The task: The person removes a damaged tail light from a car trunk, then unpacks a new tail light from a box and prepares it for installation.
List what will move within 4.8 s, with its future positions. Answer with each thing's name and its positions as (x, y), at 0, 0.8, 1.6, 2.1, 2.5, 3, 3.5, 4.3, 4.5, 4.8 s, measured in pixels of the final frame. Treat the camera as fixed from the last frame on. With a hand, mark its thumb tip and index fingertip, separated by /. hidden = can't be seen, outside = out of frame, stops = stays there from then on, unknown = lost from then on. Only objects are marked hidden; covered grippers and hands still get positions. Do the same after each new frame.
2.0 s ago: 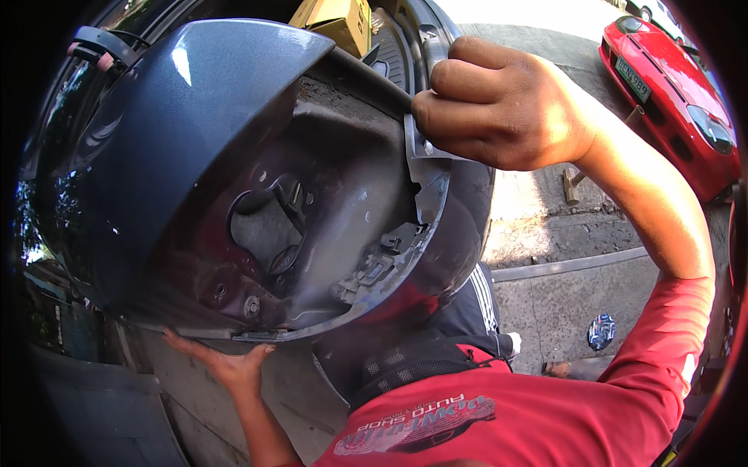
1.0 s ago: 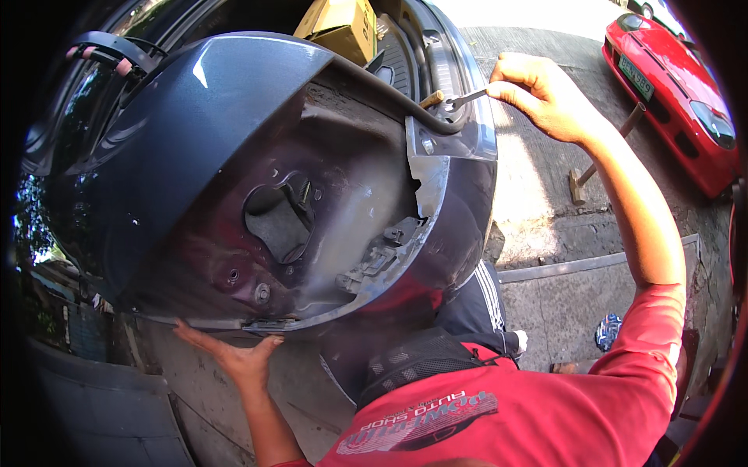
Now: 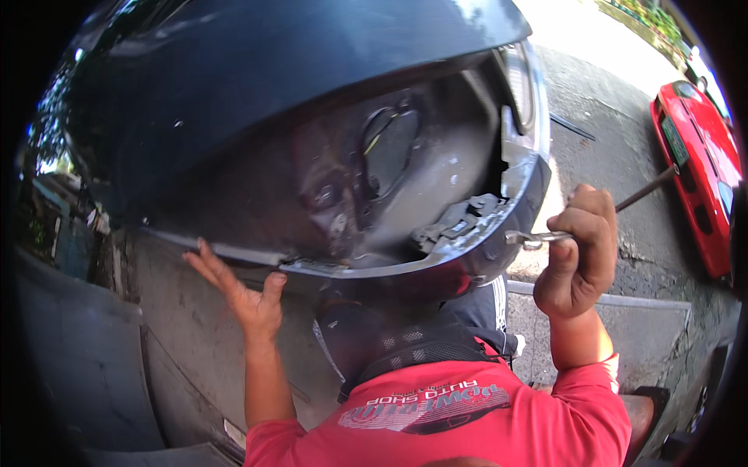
small silver wrench: (540, 238) (366, 214) (675, 330) (718, 278) (715, 253) (697, 221) (691, 236) (550, 39) (531, 44) (584, 114)
left hand: (287, 275)/(199, 242) (336, 282)/(239, 242) (371, 388)/(373, 383) (311, 374)/(321, 376) (329, 305)/(329, 294) (333, 297)/(346, 304) (336, 280)/(346, 285) (307, 309)/(308, 311) (299, 312)/(302, 318) (301, 316)/(304, 323)
right hand: (554, 237)/(557, 222) (475, 217)/(486, 198) (681, 331)/(681, 335) (714, 291)/(715, 298) (714, 262)/(716, 269) (697, 229)/(701, 236) (696, 237)/(697, 239) (579, 94)/(567, 97) (553, 87)/(543, 89) (593, 151)/(584, 151)

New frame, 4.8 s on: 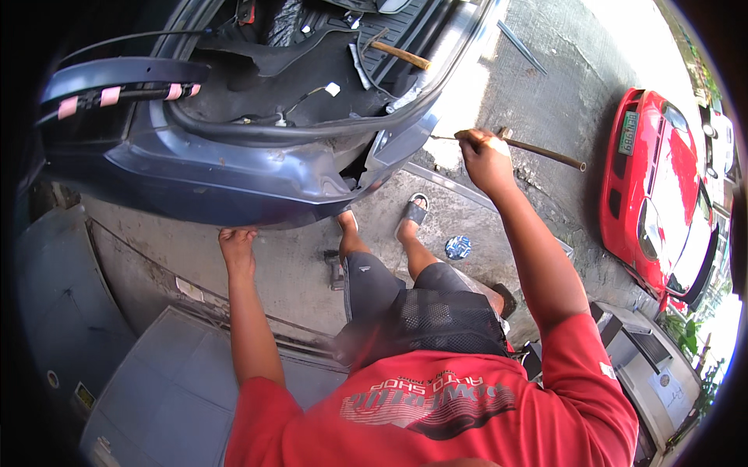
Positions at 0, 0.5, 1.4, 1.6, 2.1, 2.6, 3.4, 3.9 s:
small silver wrench: (446, 138) (450, 243) (351, 236) (335, 213) (336, 185) stops
black cordless impact driver: (334, 269) (334, 269) (334, 269) (334, 269) (340, 266) (327, 277) (269, 319) (296, 300)
left hand: (243, 219)/(245, 223) (285, 249)/(278, 241) (348, 345)/(341, 342) (344, 313)/(337, 310) (349, 276)/(341, 274) (347, 297)/(339, 297) (270, 315)/(277, 294) (273, 274)/(278, 268)
right hand: (461, 142)/(456, 136) (465, 231)/(461, 229) (370, 225)/(368, 224) (352, 201)/(353, 197) (322, 158)/(331, 150) (371, 260)/(373, 261) (291, 327)/(272, 307) (326, 311)/(305, 282)

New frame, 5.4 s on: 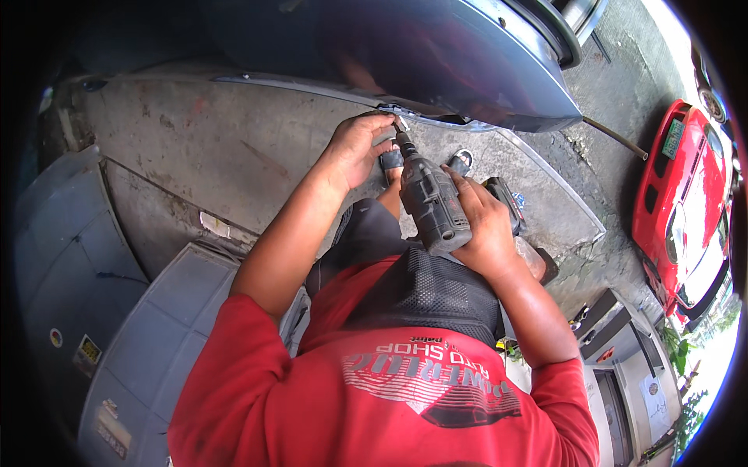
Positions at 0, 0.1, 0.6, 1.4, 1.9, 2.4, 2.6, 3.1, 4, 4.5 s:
black cordless impact driver: (432, 203) (431, 203) (431, 197) (430, 189) (425, 179) (438, 170) (447, 167) stops
left hand: (388, 115)/(396, 119) (387, 114)/(394, 116) (392, 115)/(399, 119) (389, 102)/(393, 101) (392, 95)/(399, 95) (387, 101)/(395, 102) (391, 101)/(396, 98) (394, 95)/(397, 91) (393, 100)/(397, 95) (395, 106)/(395, 99)
right hand: (445, 231)/(448, 166) (445, 232)/(448, 166) (435, 226)/(450, 169) (434, 220)/(450, 165) (439, 223)/(445, 156) (443, 205)/(455, 149) (446, 201)/(453, 149) stops

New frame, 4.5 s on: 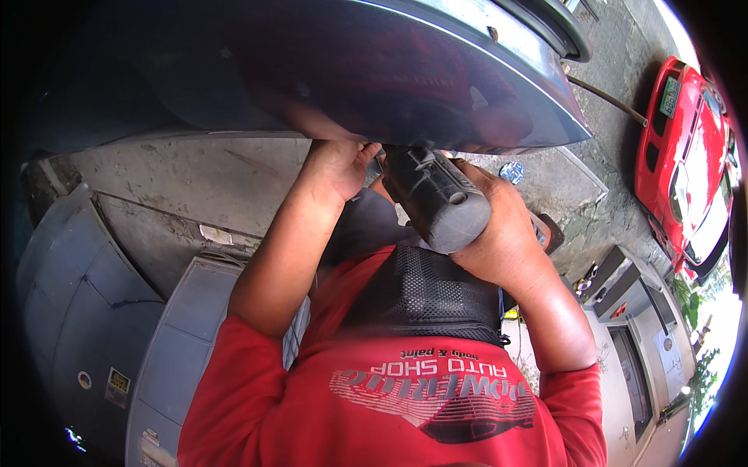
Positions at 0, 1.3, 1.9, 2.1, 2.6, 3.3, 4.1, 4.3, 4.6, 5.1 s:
black cordless impact driver: (435, 196) (441, 194) (441, 191) (440, 191) (437, 192) (434, 190) (431, 188) (428, 189) (432, 184) (477, 215)
left hand: (372, 113)/(371, 104) (369, 113)/(368, 104) (374, 124)/(375, 106) (377, 126)/(377, 104) (377, 127)/(382, 107) (381, 118)/(383, 100) (380, 120)/(383, 103) (371, 114)/(383, 101) (372, 114)/(387, 106) (375, 131)/(389, 133)
right hand: (439, 225)/(443, 170) (440, 224)/(442, 171) (436, 219)/(444, 168) (439, 216)/(442, 170) (433, 219)/(445, 171) (433, 219)/(442, 168) (426, 215)/(441, 172) (429, 214)/(443, 169) (434, 206)/(444, 161) (478, 243)/(476, 203)

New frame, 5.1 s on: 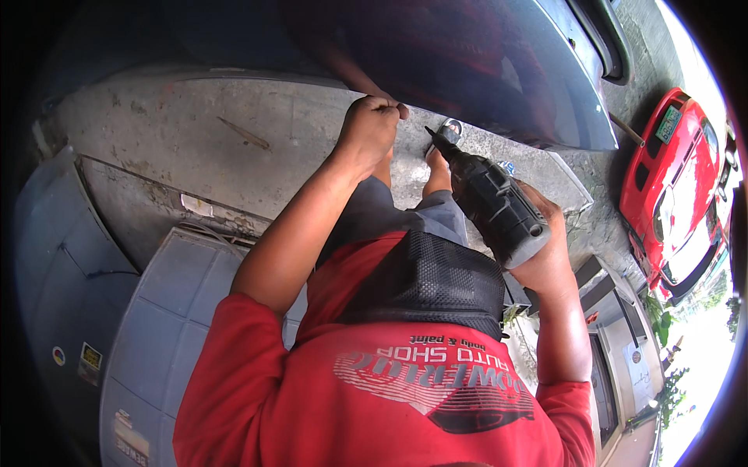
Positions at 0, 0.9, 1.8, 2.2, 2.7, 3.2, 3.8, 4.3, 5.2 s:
black cordless impact driver: (493, 204) hidden hidden (673, 82) hidden hidden hidden hidden hidden
left hand: (394, 109)/(407, 114) (344, 123)/(333, 114) (293, 112)/(303, 106) (342, 111)/(342, 80) (392, 220)/(376, 186) (671, 86)/(652, 55) unknown
right hand: (491, 232)/(493, 192) (579, 216)/(576, 207) (636, 191)/(636, 185) (671, 99)/(667, 84) unknown

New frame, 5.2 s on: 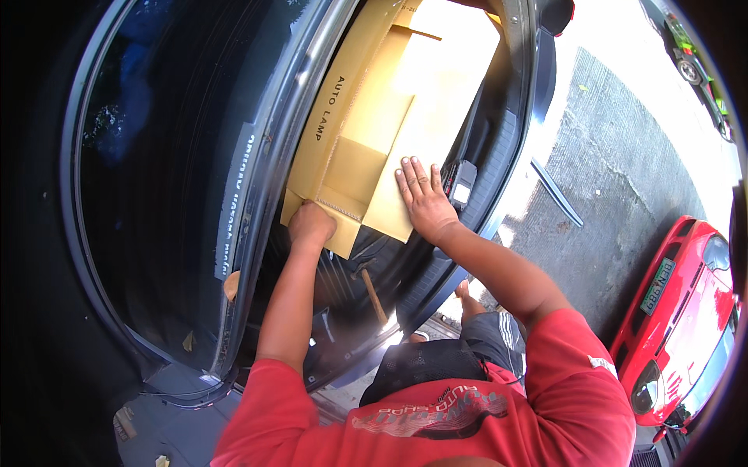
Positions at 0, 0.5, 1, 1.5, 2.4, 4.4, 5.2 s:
cardboard auto lamp box: (389, 117) (377, 117) (374, 119) (374, 115) (376, 110) (391, 123) (393, 103)
folded cardboard insert: (374, 117) (374, 117) (374, 117) (358, 118) hidden (286, 270) (254, 236)
left hand: (334, 221)/(311, 215) (344, 164)/(320, 157) (318, 161)/(291, 139) (310, 163)/(295, 168) (221, 170)/(230, 165) (296, 277)/(305, 267) (356, 114)/(329, 108)
right hand: (412, 198)/(400, 170) (410, 197)/(396, 168) (414, 201)/(397, 169) (413, 204)/(395, 169) (411, 201)/(393, 165) (284, 214)/(275, 209) (384, 223)/(361, 195)

